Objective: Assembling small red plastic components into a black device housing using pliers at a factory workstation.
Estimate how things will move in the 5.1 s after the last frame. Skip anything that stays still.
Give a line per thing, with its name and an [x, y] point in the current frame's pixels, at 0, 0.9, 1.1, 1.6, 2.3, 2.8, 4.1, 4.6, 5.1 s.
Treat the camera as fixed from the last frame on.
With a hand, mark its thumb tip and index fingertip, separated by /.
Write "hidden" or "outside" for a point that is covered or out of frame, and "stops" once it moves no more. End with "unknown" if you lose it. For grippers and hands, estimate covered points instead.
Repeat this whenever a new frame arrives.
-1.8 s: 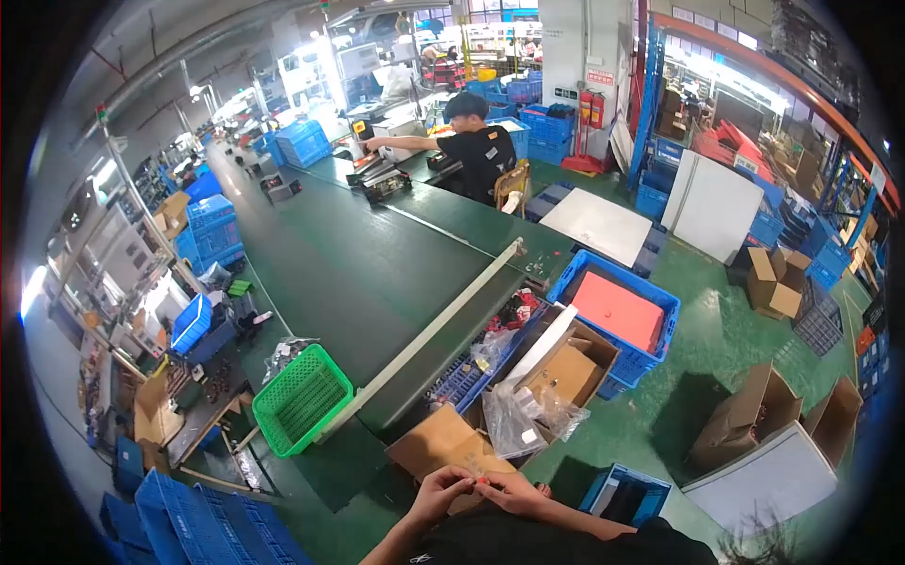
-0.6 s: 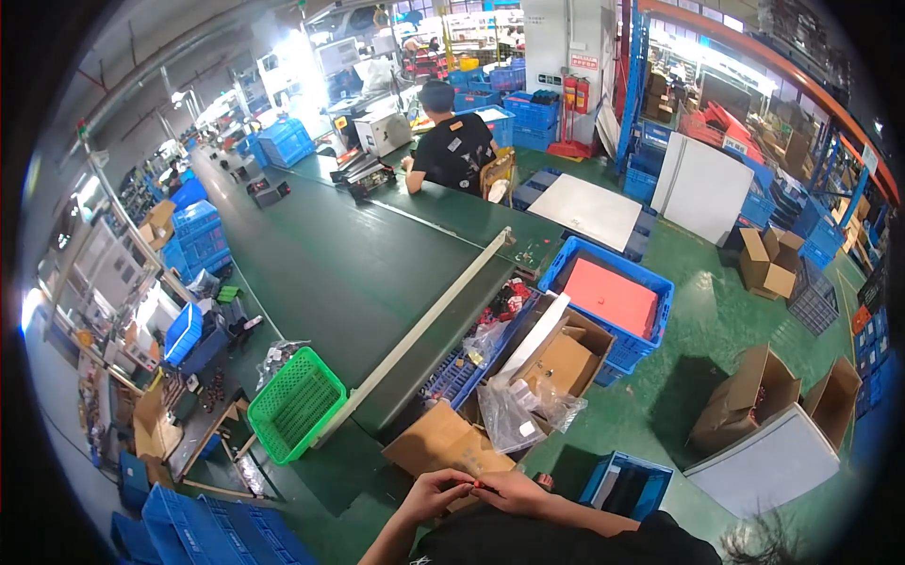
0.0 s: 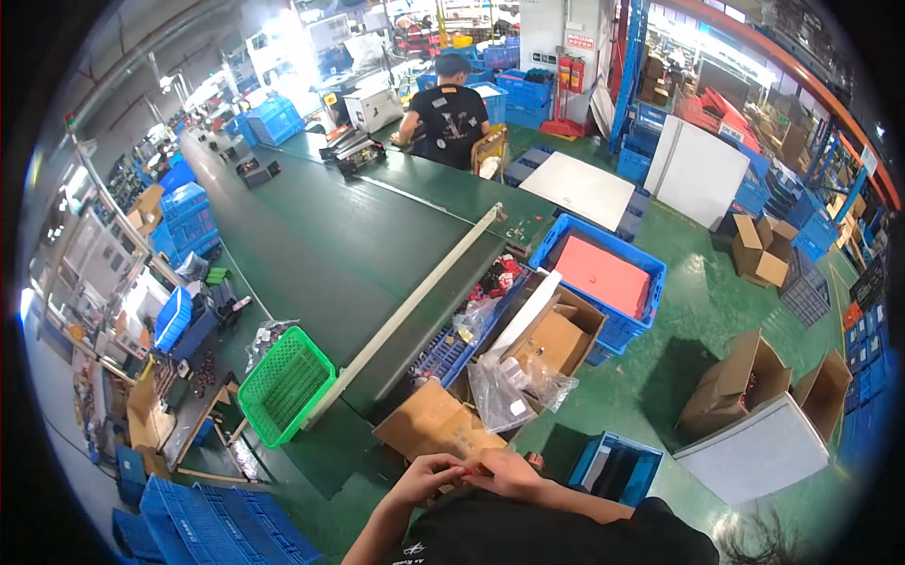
left hand: [460, 469]/[467, 469] [456, 461]/[471, 464] [454, 459]/[466, 458] [457, 459]/[464, 454] [465, 459]/[477, 459] [467, 459]/[477, 459] [479, 465]/[484, 461] [477, 465]/[483, 459] unknown
right hand: [464, 476]/[469, 464] [472, 467]/[467, 453] [469, 469]/[464, 454] [468, 470]/[466, 458] [473, 471]/[471, 456] [478, 469]/[473, 454] stops

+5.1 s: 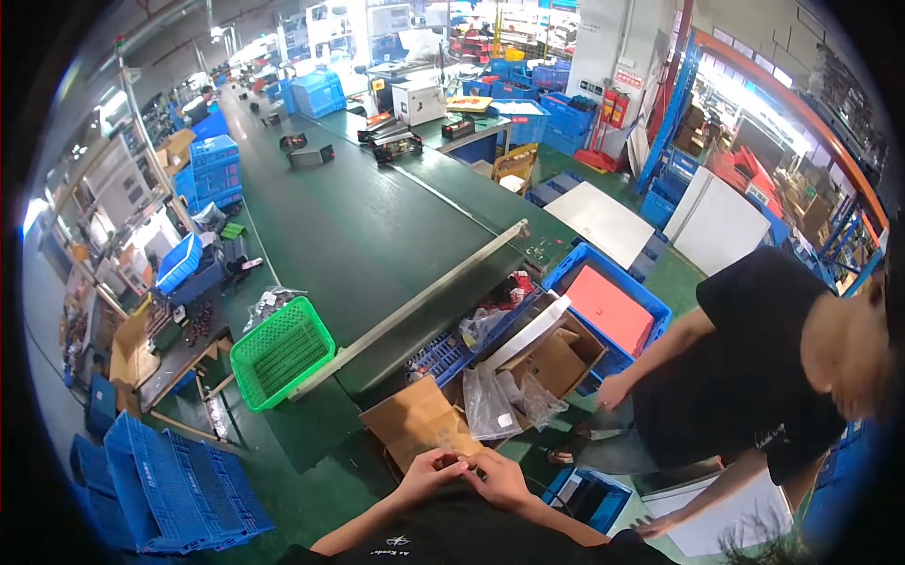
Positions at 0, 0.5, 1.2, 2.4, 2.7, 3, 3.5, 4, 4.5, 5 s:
small red plastic component: [465, 462] [460, 461] [374, 472] hidden hidden hidden hidden hidden hidden hidden
right hand: [463, 471]/[466, 463] [453, 470]/[454, 458] [370, 479]/[368, 467] [477, 402]/[476, 404] [434, 401]/[429, 398] [300, 442]/[299, 445] [294, 547]/[310, 555] [164, 557]/[168, 558] unknown

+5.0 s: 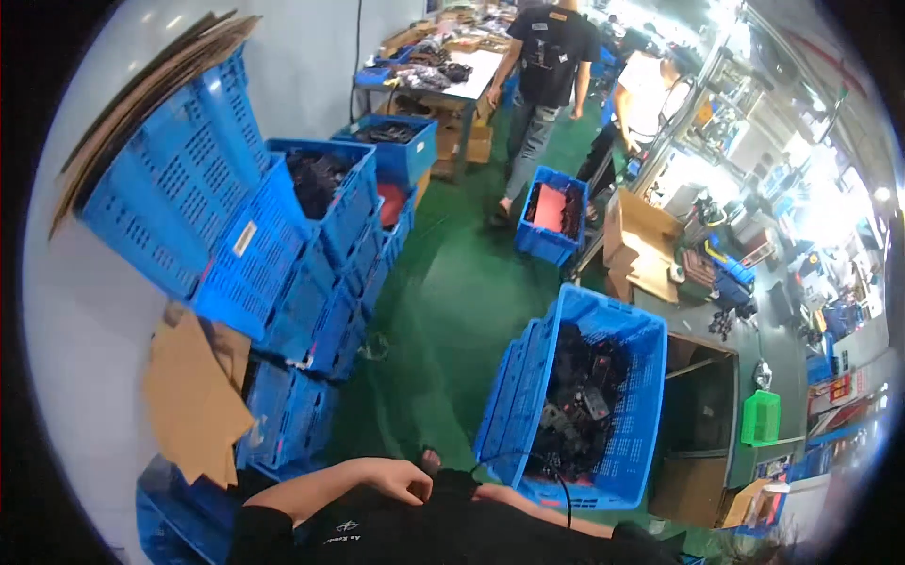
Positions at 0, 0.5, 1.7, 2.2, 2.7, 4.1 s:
left hand: [420, 502]/[427, 495] [431, 330]/[431, 334] [474, 166]/[471, 169] [516, 115]/[514, 120] [505, 106]/[503, 110] [560, 72]/[560, 73]
right hand: [475, 499]/[473, 499] [456, 352]/[455, 355] [540, 142]/[540, 150] [557, 106]/[557, 111] [580, 104]/[579, 107] [615, 67]/[615, 67]

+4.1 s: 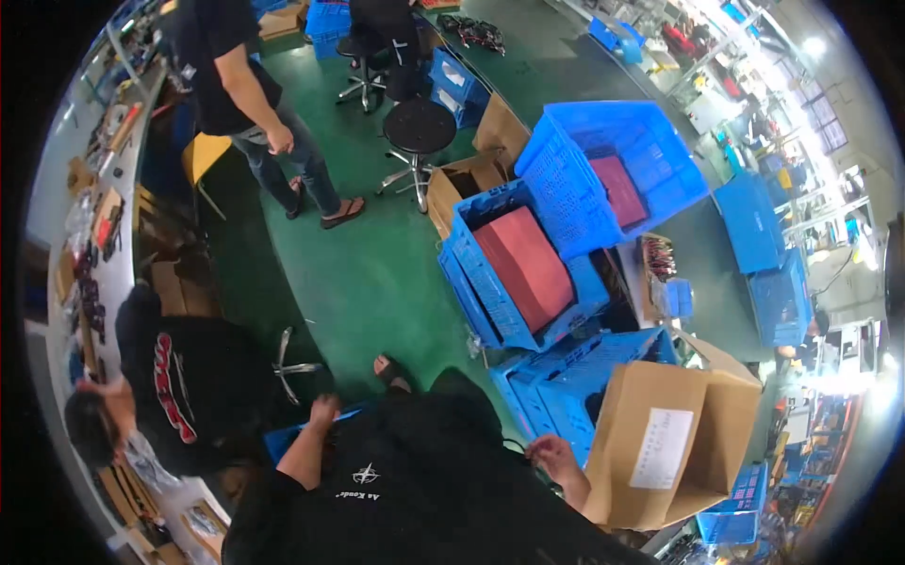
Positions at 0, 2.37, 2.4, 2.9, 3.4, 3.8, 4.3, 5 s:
left hand: [334, 402]/[337, 407] [129, 102]/[134, 94] [145, 102]/[148, 94] [279, 85]/[282, 86] [239, 48]/[241, 50] [240, 61]/[243, 62] [223, 37]/[225, 38] [187, 49]/[182, 52]
right hand: [538, 452]/[534, 450] [360, 82]/[362, 86] [353, 77]/[354, 81] [342, 42]/[344, 47] [335, 25]/[335, 29] [299, 5]/[298, 7] [270, 4]/[271, 7] [222, 14]/[222, 16]

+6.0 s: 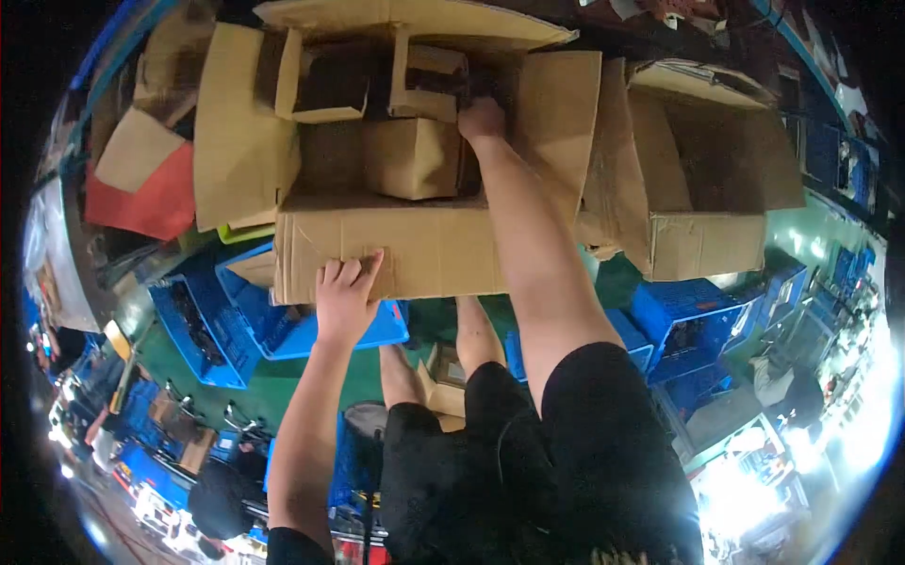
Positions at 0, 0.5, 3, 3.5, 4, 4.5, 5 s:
large open cardboard carton with white label: [389, 177] [390, 129] stops
small cardboard box with flaps: [428, 81] [456, 91] [181, 530] [134, 496] [120, 453] [120, 431] [149, 351]
clear bag of red plastic parts: hidden hidden hidden [138, 505] [108, 485] [160, 495] [236, 462]
left hand: [377, 301]/[383, 253] [447, 227]/[454, 174] [203, 537]/[160, 504] [148, 511]/[127, 462] [131, 470]/[114, 425] [118, 451]/[116, 402] [140, 367]/[119, 309]
right hand: [461, 109]/[466, 111] [510, 143]/[516, 151] [165, 510]/[169, 495] [138, 509]/[136, 499] [107, 494]/[120, 510] [158, 503]/[168, 515] [241, 461]/[242, 458]

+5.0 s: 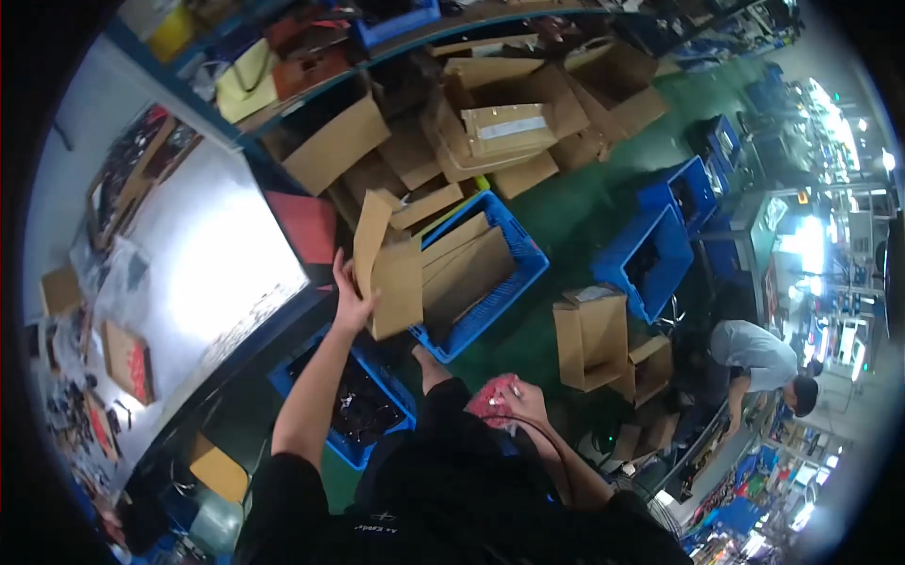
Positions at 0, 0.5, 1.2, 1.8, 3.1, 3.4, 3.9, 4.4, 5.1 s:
small cardboard box with flaps: [390, 273] [370, 170] hidden hidden hidden hidden hidden hidden hidden
clear bag of red plastic parts: [493, 401] [474, 381] [367, 539] outside outside [185, 554] [138, 524] [143, 490] [143, 431]
left hand: [380, 293]/[339, 251] [411, 320]/[405, 303] [359, 550]/[356, 532] outside outside/[220, 564] outside [137, 530]/[137, 528] [120, 478]/[121, 475] [138, 481]/[135, 476]
right hand: [501, 386]/[499, 389] [482, 374]/[482, 371] [350, 528]/[333, 510] outside outside [200, 549]/[200, 544] [152, 534]/[145, 521] [140, 491]/[142, 482] [136, 435]/[137, 420]

